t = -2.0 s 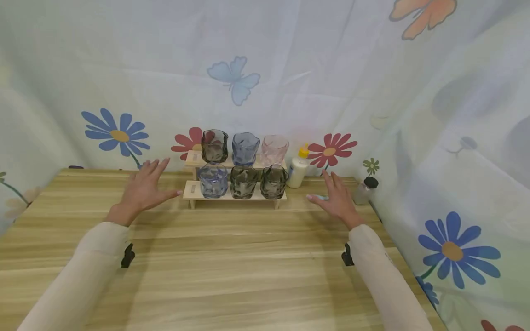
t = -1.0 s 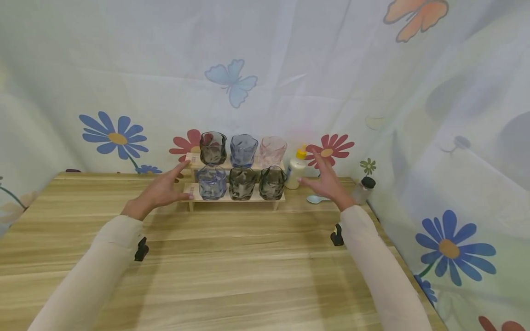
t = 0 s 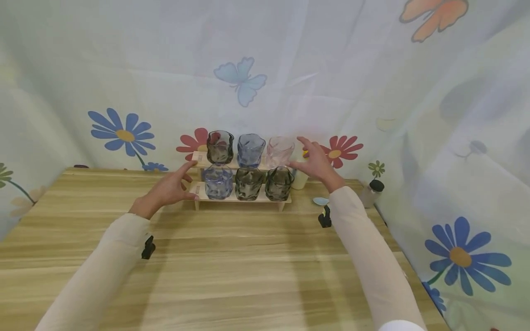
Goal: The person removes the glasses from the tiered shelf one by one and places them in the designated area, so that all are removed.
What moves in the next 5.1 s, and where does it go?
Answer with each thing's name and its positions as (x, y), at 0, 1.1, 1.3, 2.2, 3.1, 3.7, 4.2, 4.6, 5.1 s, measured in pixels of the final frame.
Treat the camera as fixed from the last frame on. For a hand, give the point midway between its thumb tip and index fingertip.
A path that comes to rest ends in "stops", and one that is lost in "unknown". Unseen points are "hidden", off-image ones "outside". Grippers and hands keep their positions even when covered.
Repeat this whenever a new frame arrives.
pink glass tumbler: (280, 152) (279, 150) (279, 150) (279, 150) (291, 148) (304, 157) (311, 173) (313, 186) (313, 198)
right hand: (287, 151) (269, 148) (268, 148) (267, 149) (280, 145) (294, 154) (300, 172) (302, 182) (301, 195)

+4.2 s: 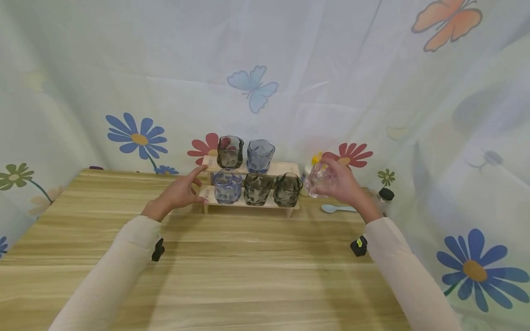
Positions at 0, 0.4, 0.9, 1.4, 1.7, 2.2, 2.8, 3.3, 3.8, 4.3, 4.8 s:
pink glass tumbler: (320, 179) (322, 194) (321, 205) (318, 215) (318, 220) (314, 223) (314, 223) (312, 231) stops
right hand: (309, 178) (310, 188) (309, 201) (306, 211) (305, 216) (302, 221) (303, 222) (306, 208) (294, 179) (279, 165) (263, 157)

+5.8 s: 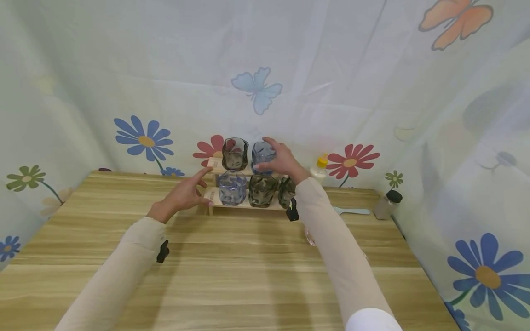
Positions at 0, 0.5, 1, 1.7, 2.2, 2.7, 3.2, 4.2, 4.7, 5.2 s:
blue glass tumbler: (264, 157) (263, 158) (263, 157) (267, 155) (273, 152) (284, 154) (294, 159) (316, 172) (331, 181) (346, 194)
right hand: (254, 152) (252, 153) (252, 153) (256, 150) (262, 148) (273, 149) (282, 154) (304, 167) (319, 176) (334, 187)

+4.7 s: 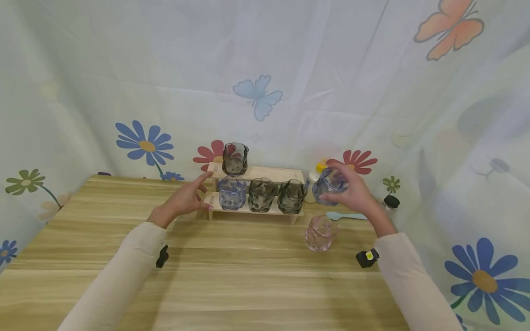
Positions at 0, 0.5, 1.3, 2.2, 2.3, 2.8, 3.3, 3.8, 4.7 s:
blue glass tumbler: (330, 186) (345, 198) (353, 213) (349, 229) (348, 229) (347, 231) (347, 232) stops
right hand: (318, 181) (333, 192) (342, 207) (335, 223) (335, 224) (334, 226) (334, 227) (337, 224) (305, 183)

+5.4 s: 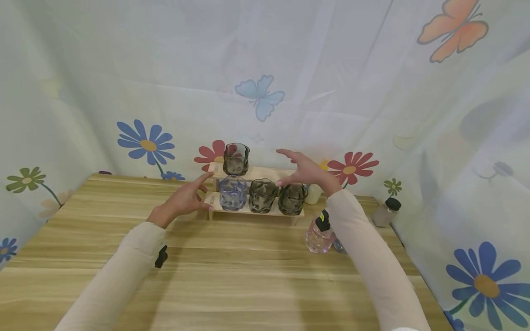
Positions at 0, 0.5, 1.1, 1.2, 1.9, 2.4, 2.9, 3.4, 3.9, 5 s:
smoky gray glass tumbler: (236, 159) (236, 159) (236, 159) (236, 159) (235, 160) (235, 160) (235, 160) (242, 158) (254, 157) (285, 164)
right hand: (271, 167) (253, 162) (236, 157) unknown

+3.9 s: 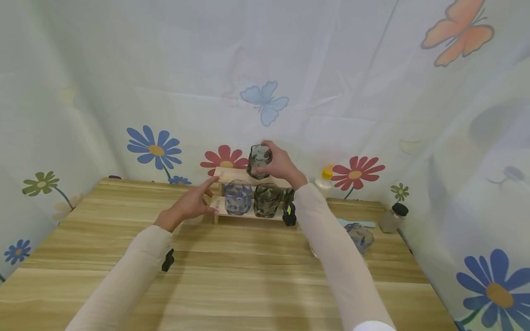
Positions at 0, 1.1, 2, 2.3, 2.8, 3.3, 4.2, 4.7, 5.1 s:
smoky gray glass tumbler: (259, 161) (289, 168) (319, 179) (329, 187) (346, 197) (364, 206) (388, 222) (390, 231) (385, 236)
right hand: (252, 157) (280, 163) (308, 176) (318, 182) (335, 191) (354, 200) (379, 215) (380, 224) (375, 229)

